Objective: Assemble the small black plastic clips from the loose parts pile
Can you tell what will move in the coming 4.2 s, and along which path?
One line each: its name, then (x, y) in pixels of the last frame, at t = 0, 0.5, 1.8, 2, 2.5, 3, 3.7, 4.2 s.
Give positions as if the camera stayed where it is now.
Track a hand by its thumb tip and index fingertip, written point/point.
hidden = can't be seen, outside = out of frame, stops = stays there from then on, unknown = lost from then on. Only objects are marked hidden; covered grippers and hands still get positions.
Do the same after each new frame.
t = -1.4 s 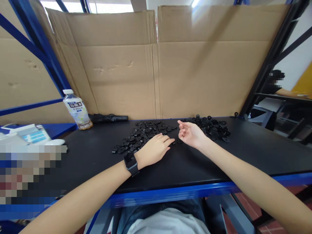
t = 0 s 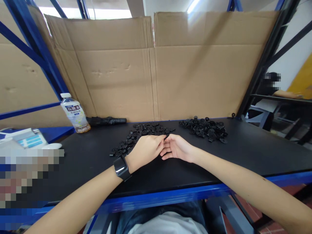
left hand: (162, 141)/(164, 142) (164, 145)/(162, 148) (163, 148)/(162, 150) (163, 148)/(162, 149) (164, 145)/(162, 146) (158, 137)/(160, 135) (166, 146)/(170, 142) (157, 133)/(163, 131)
right hand: (166, 140)/(161, 145) (167, 143)/(163, 150) (164, 145)/(162, 155) (164, 145)/(162, 154) (163, 144)/(161, 153) (166, 140)/(158, 145) (178, 127)/(174, 124) (169, 133)/(166, 134)

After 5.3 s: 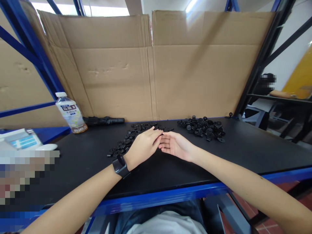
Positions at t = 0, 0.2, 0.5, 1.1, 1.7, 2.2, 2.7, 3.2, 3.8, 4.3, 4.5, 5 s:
small black plastic clip: hidden hidden hidden hidden hidden hidden (164, 148) (160, 133) (164, 137) (165, 137) (165, 138) (162, 136)
left hand: (160, 137)/(165, 133) (161, 140)/(165, 138) (161, 142)/(163, 140) (163, 142)/(163, 142) (162, 140)/(166, 133) (173, 154)/(179, 144) (164, 150)/(164, 147) (159, 135)/(162, 128) (159, 142)/(163, 139) (161, 143)/(163, 143) (161, 143)/(164, 141) (157, 136)/(161, 133)
right hand: (164, 133)/(161, 138) (165, 138)/(162, 141) (165, 139)/(162, 144) (164, 142)/(162, 145) (172, 130)/(167, 132) (179, 125)/(177, 122) (177, 128)/(175, 123) (161, 138)/(157, 143) (165, 138)/(160, 147) (164, 141)/(161, 150) (163, 141)/(163, 148) (163, 138)/(159, 145)

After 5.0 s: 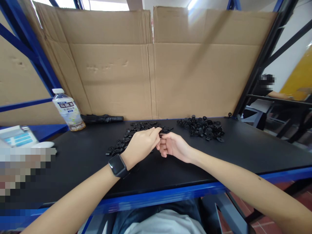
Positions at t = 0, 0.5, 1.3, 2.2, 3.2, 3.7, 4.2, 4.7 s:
small black plastic clip: hidden hidden (147, 134) (161, 137) (162, 138) stops
left hand: (157, 135)/(160, 132) (141, 134)/(140, 137) (147, 135)/(147, 133) (158, 140)/(162, 138) (160, 143)/(158, 145) (160, 144)/(156, 147) (159, 143)/(159, 147) (159, 144)/(160, 142)
right hand: (163, 137)/(159, 144) (181, 122)/(178, 121) (168, 130)/(164, 132) (164, 136)/(159, 143) (165, 139)/(161, 146) (165, 141)/(160, 147) (164, 143)/(163, 146) (163, 144)/(163, 146)

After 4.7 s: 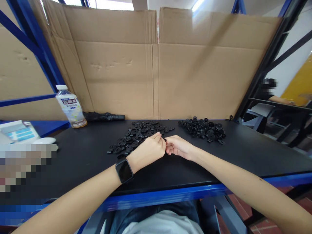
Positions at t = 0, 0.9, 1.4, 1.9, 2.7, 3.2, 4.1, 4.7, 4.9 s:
small black plastic clip: hidden hidden hidden hidden (158, 135) (163, 135) (166, 137) stops
left hand: (161, 144)/(162, 142) (161, 144)/(162, 144) (161, 141)/(159, 145) (138, 128)/(136, 129) (156, 139)/(156, 139) (159, 139)/(164, 133) (162, 143)/(164, 143) stops
right hand: (165, 144)/(165, 146) (166, 144)/(165, 146) (163, 143)/(162, 145) (181, 124)/(176, 123) (158, 138)/(154, 143) (161, 140)/(158, 146) (164, 140)/(161, 150) (163, 140)/(162, 151) (162, 143)/(161, 152)

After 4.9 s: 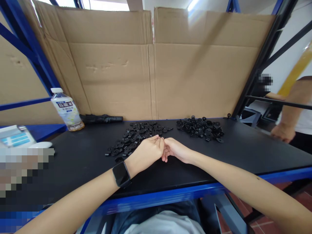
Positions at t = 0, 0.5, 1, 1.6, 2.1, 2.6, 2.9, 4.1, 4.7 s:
small black plastic clip: (164, 139) (159, 134) hidden hidden hidden hidden hidden hidden hidden
small black plastic clip: hidden hidden hidden (135, 128) (157, 135) (161, 137) (162, 138) (161, 139) hidden
left hand: (160, 145)/(163, 143) (154, 135)/(157, 130) (131, 133)/(134, 132) (136, 130)/(135, 129) (157, 140)/(160, 138) (158, 143)/(160, 139) (159, 143)/(158, 143) (160, 141)/(159, 139) (128, 135)/(123, 138)
right hand: (160, 143)/(159, 153) (163, 135)/(157, 142) (175, 127)/(173, 126) (169, 132)/(165, 131) (158, 138)/(155, 144) (163, 137)/(157, 147) (163, 143)/(160, 147) (160, 142)/(158, 146) (179, 124)/(174, 123)

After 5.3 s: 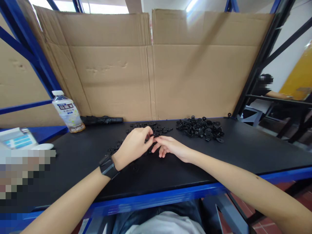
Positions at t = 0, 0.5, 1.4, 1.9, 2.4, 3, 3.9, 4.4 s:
small black plastic clip: (152, 136) (156, 138) (161, 139) (162, 139) (157, 134) hidden hidden hidden
small black plastic clip: hidden hidden hidden hidden hidden hidden (149, 127) (157, 132)
left hand: (151, 137)/(151, 137) (153, 140)/(154, 140) (157, 143)/(160, 140) (157, 144)/(160, 144) (151, 132)/(154, 127) (144, 133)/(143, 133) (151, 129)/(151, 125) (155, 134)/(159, 127)
right hand: (156, 139)/(153, 144) (159, 139)/(155, 146) (161, 143)/(157, 151) (159, 145)/(157, 150) (161, 135)/(156, 139) (170, 128)/(165, 129) (161, 135)/(157, 139) (160, 132)/(152, 145)

